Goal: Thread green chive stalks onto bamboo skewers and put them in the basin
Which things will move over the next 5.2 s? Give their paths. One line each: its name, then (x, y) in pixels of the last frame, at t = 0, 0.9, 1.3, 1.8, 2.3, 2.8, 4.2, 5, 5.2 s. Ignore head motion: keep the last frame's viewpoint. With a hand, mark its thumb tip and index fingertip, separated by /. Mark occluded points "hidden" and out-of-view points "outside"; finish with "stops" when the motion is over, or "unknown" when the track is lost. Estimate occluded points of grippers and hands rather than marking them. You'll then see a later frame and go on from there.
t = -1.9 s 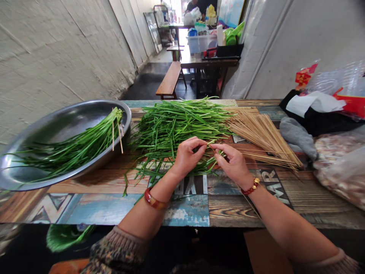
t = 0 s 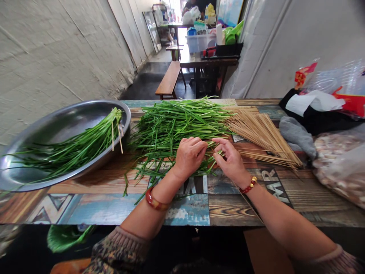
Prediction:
bamboo skewer with green chives: (212, 161) (211, 157) (207, 153) (208, 153) (208, 154) (210, 156) (207, 166) (208, 163) (208, 161)
left hand: (207, 146)/(207, 149) (209, 146)/(209, 148) (205, 143)/(205, 144) (209, 149)/(208, 153) (210, 149)/(207, 155) (209, 148)/(214, 147) (202, 152)/(201, 153) (200, 148)/(202, 148) (201, 146)/(203, 147)
right hand: (215, 154)/(213, 140) (212, 154)/(214, 138) (212, 156)/(213, 156) (213, 154)/(214, 157) (212, 155)/(213, 157) (215, 152)/(214, 149) (212, 162)/(211, 159) (212, 158)/(211, 156) (213, 155)/(211, 153)

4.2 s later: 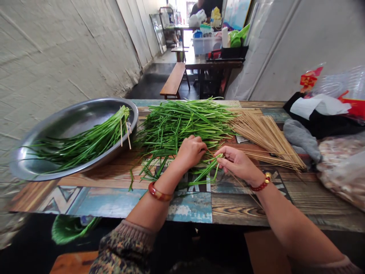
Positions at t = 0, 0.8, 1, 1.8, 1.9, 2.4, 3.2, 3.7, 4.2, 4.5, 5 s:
left hand: (205, 151)/(205, 153) (204, 146)/(206, 147) (206, 145)/(207, 146) (205, 142)/(206, 145) (205, 142)/(206, 144) (206, 142)/(206, 143) (210, 144)/(209, 147) stops
right hand: (216, 160)/(214, 158) (216, 157)/(215, 154) (217, 154)/(215, 152) (218, 152)/(214, 149) (218, 151)/(214, 150) (218, 153)/(214, 151) (219, 155)/(211, 147) stops

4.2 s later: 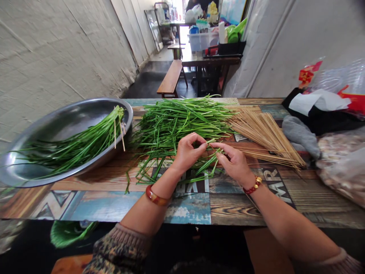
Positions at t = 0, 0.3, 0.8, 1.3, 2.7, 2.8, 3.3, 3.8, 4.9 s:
bamboo skewer with green chives: (212, 159) (212, 159) (212, 159) (212, 157) (211, 158) (211, 158) (212, 156) (210, 151) (211, 153)
green chive stalk: (175, 154) (175, 154) (175, 155) (175, 157) (175, 159) (175, 159) (174, 165) hidden hidden
left hand: (206, 144)/(206, 147) (206, 144)/(205, 147) (207, 145)/(206, 148) (207, 145)/(206, 145) (206, 144)/(209, 146) (207, 144)/(209, 147) (211, 148)/(214, 151) (208, 145)/(211, 145) (213, 149)/(210, 155)
right hand: (218, 155)/(210, 147) (218, 154)/(210, 146) (218, 154)/(210, 147) (216, 153)/(212, 143) (215, 152)/(214, 142) (215, 152)/(214, 142) (215, 150)/(216, 140) (215, 151)/(217, 143) (213, 153)/(214, 149)

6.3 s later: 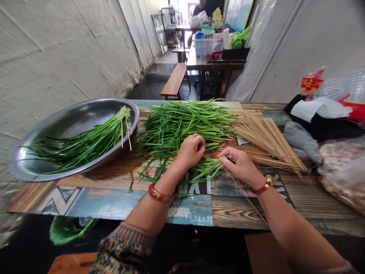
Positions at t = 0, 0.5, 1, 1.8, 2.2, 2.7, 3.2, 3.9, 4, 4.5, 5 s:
bamboo skewer with green chives: (212, 167) (212, 162) (211, 163) (212, 163) (211, 163) (212, 163) (212, 163) (212, 164) (212, 164) (213, 162) (212, 157)
left hand: (203, 146)/(205, 148) (208, 146)/(210, 148) (210, 147)/(211, 149) (211, 148)/(211, 149) (211, 148)/(211, 149) (212, 149)/(211, 151) (212, 150)/(211, 153) (213, 151)/(213, 154) (213, 150)/(213, 152) (216, 154)/(215, 157) (211, 147)/(210, 151)
right hand: (219, 159)/(219, 161) (218, 154)/(217, 156) (217, 154)/(212, 152) (217, 155)/(211, 150) (217, 154)/(211, 151) (216, 154)/(212, 151) (216, 156)/(216, 140) (215, 157)/(215, 147) (216, 156)/(215, 147) (216, 156)/(218, 143) (218, 158)/(218, 159)

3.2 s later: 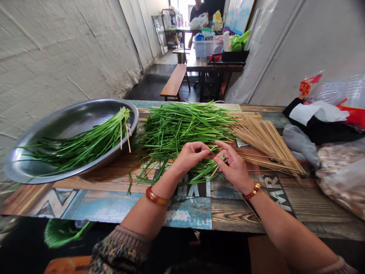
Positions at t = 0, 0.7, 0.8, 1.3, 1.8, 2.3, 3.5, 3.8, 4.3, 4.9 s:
left hand: (212, 152)/(211, 155) (213, 153)/(212, 156) (213, 152)/(213, 155) (216, 156)/(215, 160) (211, 150)/(210, 153) (214, 154)/(212, 156) (207, 153)/(209, 152) (203, 151)/(206, 154) (210, 149)/(212, 148) (213, 150)/(214, 151)
right hand: (215, 158)/(215, 143) (215, 159)/(215, 149) (215, 158)/(215, 149) (215, 158)/(218, 145) (218, 160)/(218, 161) (218, 159)/(219, 163) (217, 165)/(219, 165) (215, 164)/(218, 165) (219, 158)/(217, 154) (219, 158)/(214, 151)

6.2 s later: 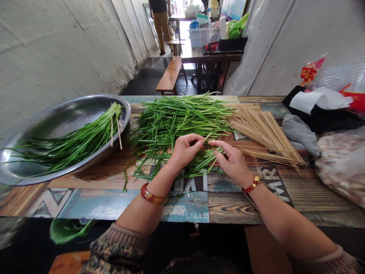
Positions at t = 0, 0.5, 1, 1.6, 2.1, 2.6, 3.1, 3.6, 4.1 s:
left hand: (205, 142)/(206, 144) (208, 144)/(209, 145) (206, 144)/(209, 147) (206, 144)/(207, 147) (206, 146)/(207, 150) (207, 146)/(209, 150) (210, 149)/(211, 152) (205, 143)/(206, 147) (207, 146)/(210, 150)
right hand: (215, 151)/(208, 144) (215, 152)/(209, 145) (215, 152)/(208, 146) (214, 153)/(209, 146) (214, 152)/(211, 145) (214, 152)/(212, 141) (212, 152)/(214, 147) (212, 151)/(212, 157) (211, 152)/(214, 158)

